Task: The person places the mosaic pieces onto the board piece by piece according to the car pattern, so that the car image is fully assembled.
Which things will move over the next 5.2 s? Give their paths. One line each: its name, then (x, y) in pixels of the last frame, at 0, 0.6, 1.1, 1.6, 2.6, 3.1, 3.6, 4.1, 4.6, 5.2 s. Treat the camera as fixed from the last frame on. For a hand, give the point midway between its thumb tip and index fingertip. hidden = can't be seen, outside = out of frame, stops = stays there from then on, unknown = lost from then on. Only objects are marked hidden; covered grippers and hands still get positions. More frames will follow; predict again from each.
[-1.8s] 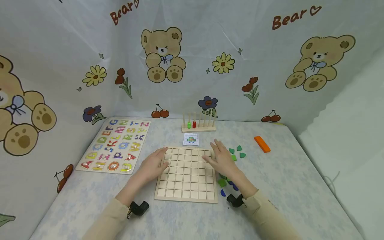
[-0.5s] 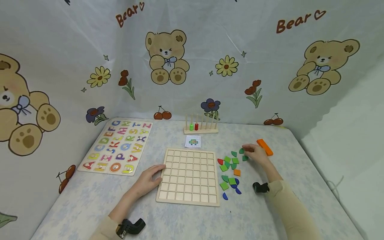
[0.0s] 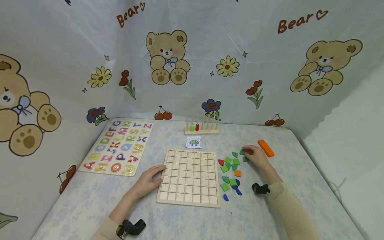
dark green quarter-circle tile: (242, 152) (243, 151) (232, 146) (203, 154) (184, 163) (183, 166) stops
right hand: (247, 151) (248, 150) (237, 146) (207, 153) (187, 162) (186, 166) (186, 166) (185, 165) (203, 154) (233, 154)

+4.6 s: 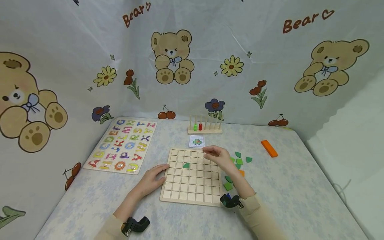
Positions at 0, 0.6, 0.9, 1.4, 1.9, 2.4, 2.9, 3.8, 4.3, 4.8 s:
light green square tile: (239, 161) (239, 161) (239, 161) (238, 162) (239, 162) (238, 158) (217, 155) (195, 160) (194, 164) (194, 165)
right hand: (206, 153) (236, 154) (239, 156) (244, 158) (245, 161) (243, 158) (221, 156) (199, 161) (197, 164) (197, 165)

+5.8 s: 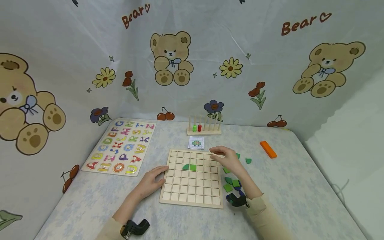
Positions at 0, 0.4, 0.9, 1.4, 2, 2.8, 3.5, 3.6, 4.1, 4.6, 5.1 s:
dark green quarter-circle tile: (248, 161) (248, 161) (248, 161) (248, 161) (248, 160) (248, 157) (231, 153) (226, 153) (208, 158) (200, 163) (199, 167)
right hand: (214, 154) (243, 151) (252, 155) (252, 159) (250, 160) (249, 157) (230, 153) (226, 154) (208, 158) (201, 163) (199, 167)

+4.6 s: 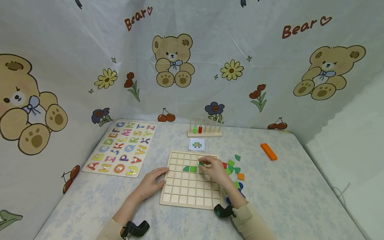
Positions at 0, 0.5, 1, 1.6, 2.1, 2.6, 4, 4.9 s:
right hand: (201, 164) (200, 169) (199, 170) (199, 169) (199, 170) (198, 169) (243, 153) (243, 155)

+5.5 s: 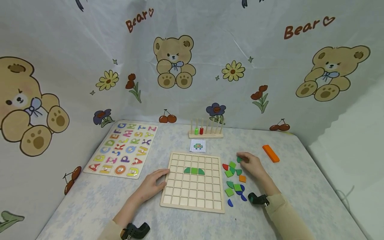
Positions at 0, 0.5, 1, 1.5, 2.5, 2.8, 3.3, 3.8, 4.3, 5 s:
dark green quarter-circle tile: (239, 159) (239, 159) (239, 152) (218, 155) (182, 171) (180, 173) (180, 177) stops
right hand: (242, 158) (244, 159) (244, 152) (222, 155) (186, 171) (183, 173) (182, 176) stops

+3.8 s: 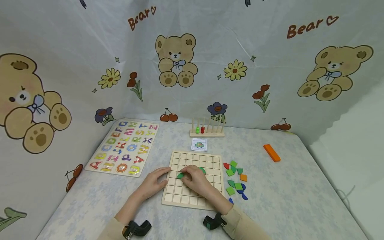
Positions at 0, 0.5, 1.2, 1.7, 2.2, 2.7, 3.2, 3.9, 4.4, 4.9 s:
right hand: (183, 176) (182, 175) (182, 175) (181, 173) (199, 162) (233, 151) (238, 157) (237, 162) stops

